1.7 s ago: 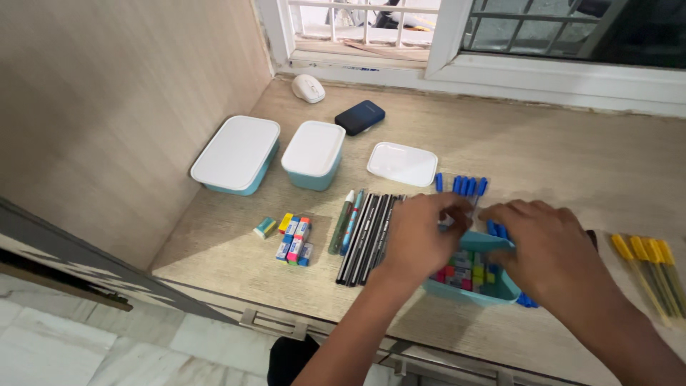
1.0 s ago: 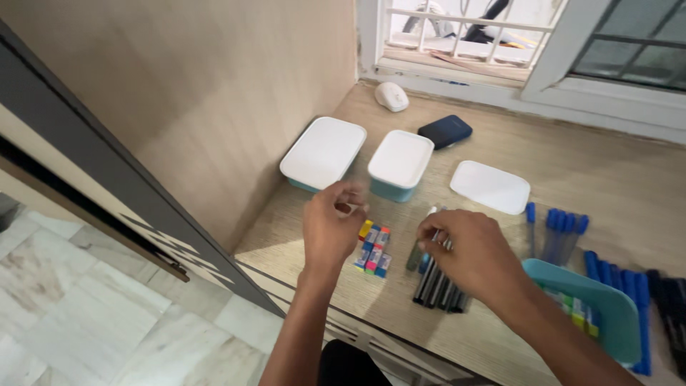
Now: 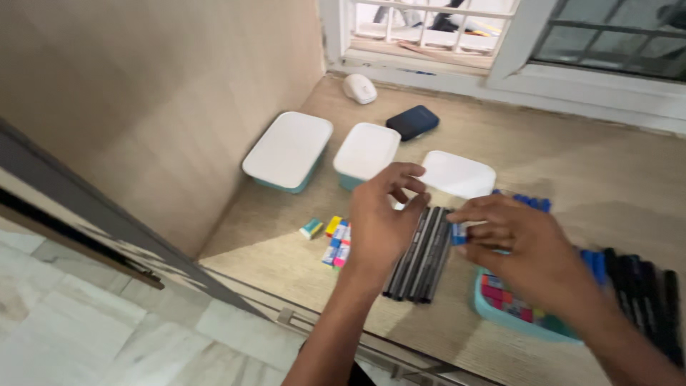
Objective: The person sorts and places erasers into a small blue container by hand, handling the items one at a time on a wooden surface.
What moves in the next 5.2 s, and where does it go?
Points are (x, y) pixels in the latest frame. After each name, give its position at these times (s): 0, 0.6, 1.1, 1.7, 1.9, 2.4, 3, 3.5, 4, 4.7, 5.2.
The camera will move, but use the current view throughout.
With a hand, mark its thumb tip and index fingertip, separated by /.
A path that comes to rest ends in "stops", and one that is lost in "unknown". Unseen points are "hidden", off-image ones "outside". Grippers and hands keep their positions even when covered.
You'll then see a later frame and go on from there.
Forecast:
blue eraser in paper sleeve: (459, 233) (576, 294) (550, 308) hidden hidden hidden hidden hidden hidden hidden hidden
orange eraser in paper sleeve: (347, 233) (347, 233) (347, 233) (347, 233) (347, 233) (347, 233) (347, 233) (347, 233) (347, 233) (387, 220) (422, 209)
left hand: (425, 198)/(421, 172) (564, 240)/(571, 216) (560, 261)/(575, 242) (549, 256)/(567, 243) (547, 257)/(568, 243) (515, 219)/(523, 204) (351, 183)/(352, 171) (317, 208)/(318, 190) (329, 196)/(328, 181) (330, 190)/(329, 175) (378, 165)/(374, 149)
right hand: (458, 253)/(450, 226) (578, 300)/(573, 277) (567, 323)/(565, 319) (550, 322)/(550, 319) (553, 321)/(555, 320) (547, 301)/(554, 300) (404, 239)/(416, 235) (364, 243)/(353, 216) (367, 240)/(345, 210) (366, 237)/(342, 206) (428, 219)/(417, 192)

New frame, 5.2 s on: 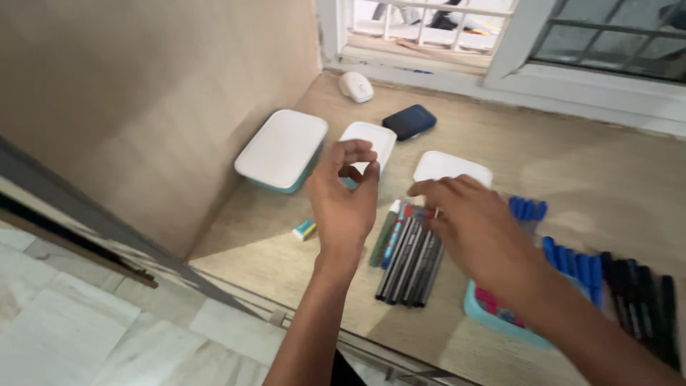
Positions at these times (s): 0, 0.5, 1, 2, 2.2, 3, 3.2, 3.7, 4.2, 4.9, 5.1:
orange eraser in paper sleeve: (418, 212) (532, 250) hidden hidden hidden hidden hidden hidden (484, 277) stops
pink eraser in paper sleeve: (333, 261) (333, 261) (333, 261) (333, 261) (333, 261) (333, 261) (333, 261) (333, 261) (333, 261) (334, 262) (357, 256)
left hand: (373, 167)/(369, 150) (509, 209)/(498, 184) (509, 218)/(509, 224) (495, 236)/(512, 240) (494, 234)/(512, 242) (497, 238)/(510, 242) (495, 235)/(508, 239) (486, 210)/(498, 211) (323, 156)/(331, 154) (319, 154)/(331, 153) (321, 147)/(351, 156)
right hand: (425, 223)/(414, 195) (543, 265)/(538, 245) (520, 295)/(508, 280) (512, 293)/(504, 284) (512, 292)/(504, 285) (512, 290)/(506, 285) (511, 288)/(507, 281) (494, 276)/(487, 268) (372, 250)/(370, 236) (328, 282)/(334, 228) (352, 271)/(357, 234)

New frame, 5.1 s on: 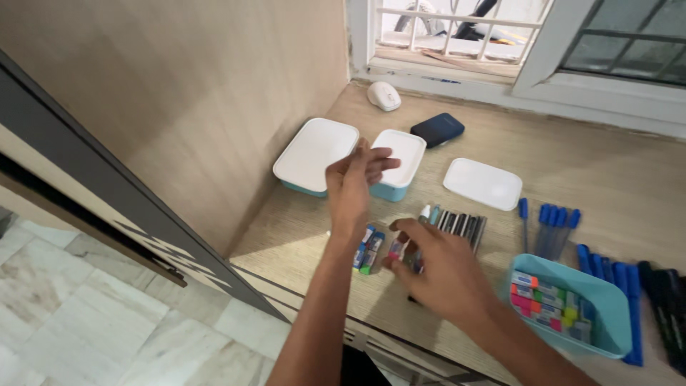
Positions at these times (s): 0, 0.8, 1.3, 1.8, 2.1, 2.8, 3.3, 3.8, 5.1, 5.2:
pink eraser in paper sleeve: (396, 251) (560, 269) (522, 283) (517, 283) stops
blue eraser in paper sleeve: (368, 235) (368, 235) (368, 235) (368, 235) (368, 235) (366, 235) (364, 234) (368, 235) (505, 192) (530, 201)
left hand: (366, 145)/(391, 156) (593, 325)/(540, 215) (516, 240)/(528, 214) (511, 229)/(534, 215) (503, 227)/(530, 216) (372, 186)/(374, 182) (350, 188)/(352, 186) (353, 185)/(355, 182) (511, 149)/(513, 152) (544, 185)/(530, 145)
right hand: (392, 265)/(396, 229) (573, 290)/(567, 262) (553, 299)/(537, 279) (548, 301)/(530, 290) (544, 299)/(531, 290) (406, 254)/(403, 243) (361, 238)/(363, 213) (361, 244)/(366, 216) (509, 203)/(516, 189) (537, 211)/(545, 199)

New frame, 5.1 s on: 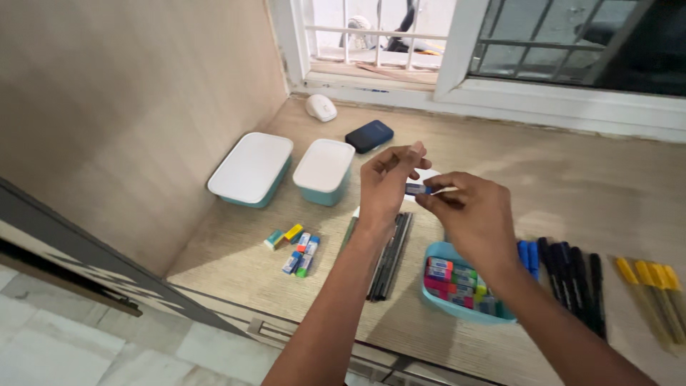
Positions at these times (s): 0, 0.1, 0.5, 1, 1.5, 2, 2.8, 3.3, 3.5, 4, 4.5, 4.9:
blue eraser in paper sleeve: (418, 190) (441, 196) (473, 255) (445, 283) (440, 286) stops
blue eraser in paper sleeve: (292, 263) (292, 263) (292, 263) (292, 263) (292, 263) (292, 263) (292, 263) (292, 264) (295, 264) (314, 240) (402, 224) (454, 233)
left hand: (419, 151)/(424, 153) (447, 181)/(437, 146) (445, 321)/(481, 216) (428, 319)/(487, 239) (431, 316)/(489, 239) (449, 296)/(480, 223) (306, 188)/(303, 183) (294, 193)/(292, 188) (294, 193)/(292, 188) (318, 188)/(317, 182) (400, 176)/(398, 172) (454, 197)/(453, 191)
right hand: (420, 199)/(427, 185) (445, 204)/(454, 193) (480, 265)/(480, 251) (461, 293)/(454, 277) (462, 299)/(457, 290) (454, 288)/(459, 275) (320, 270)/(324, 251) (292, 280)/(293, 250) (290, 281)/(293, 251) (312, 255)/(308, 226) (398, 235)/(389, 211) (458, 247)/(454, 225)

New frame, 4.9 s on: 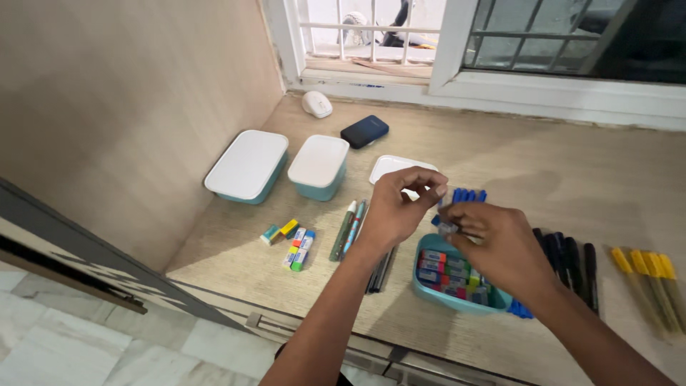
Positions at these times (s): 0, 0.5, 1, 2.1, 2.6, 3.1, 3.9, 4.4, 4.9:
blue eraser in paper sleeve: (445, 224) (450, 272) (434, 285) (432, 288) hidden hidden hidden hidden hidden
blue eraser in paper sleeve: (308, 240) (308, 240) (308, 240) (308, 240) (308, 240) (308, 240) (307, 244) (309, 239) (341, 188)
left hand: (443, 189)/(443, 183) (457, 226)/(453, 217) (474, 204)/(472, 198) (470, 200)/(466, 194) (381, 173)/(377, 172) (282, 181)/(282, 180) (301, 252)/(300, 202) (306, 257)/(307, 190) (330, 192)/(329, 169)
right hand: (448, 238)/(444, 216) (459, 280)/(445, 263) (446, 296)/(433, 283) (450, 293)/(438, 285) (382, 254)/(383, 244) (312, 269)/(311, 249) (322, 245)/(315, 243) (326, 244)/(314, 234) (344, 197)/(348, 179)

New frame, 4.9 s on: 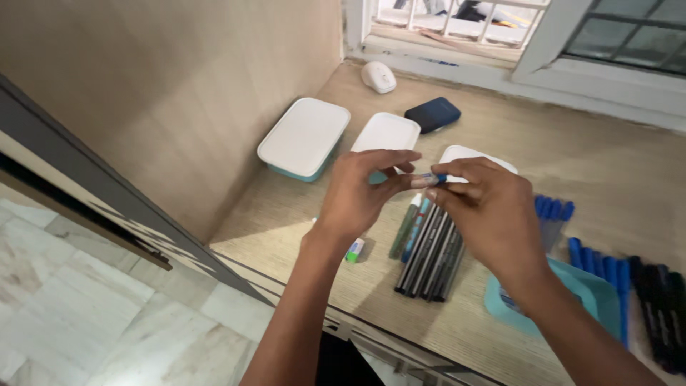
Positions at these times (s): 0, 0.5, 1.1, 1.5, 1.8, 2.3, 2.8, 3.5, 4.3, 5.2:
blue eraser in paper sleeve: (428, 180) (546, 227) (549, 284) (535, 282) (533, 281) hidden hidden hidden hidden hidden
green eraser in paper sleeve: (355, 251) (355, 251) (355, 251) (355, 251) (355, 251) (355, 251) (355, 251) (363, 243) (527, 215) hidden
left hand: (417, 183)/(419, 157) (535, 221)/(544, 204) (566, 250)/(584, 243) (574, 258)/(587, 251) (578, 248)/(587, 237) (490, 187)/(491, 179) (362, 188)/(361, 180) (356, 208)/(363, 194) (516, 215)/(513, 207) (509, 269)/(538, 260)
right hand: (433, 191)/(437, 170) (556, 239)/(561, 221) (567, 298)/(564, 287) (568, 307)/(556, 299) (576, 302)/(561, 293) (515, 241)/(514, 237) (383, 250)/(388, 235) (369, 253)/(368, 214) (524, 228)/(527, 207) (554, 299)/(547, 289)

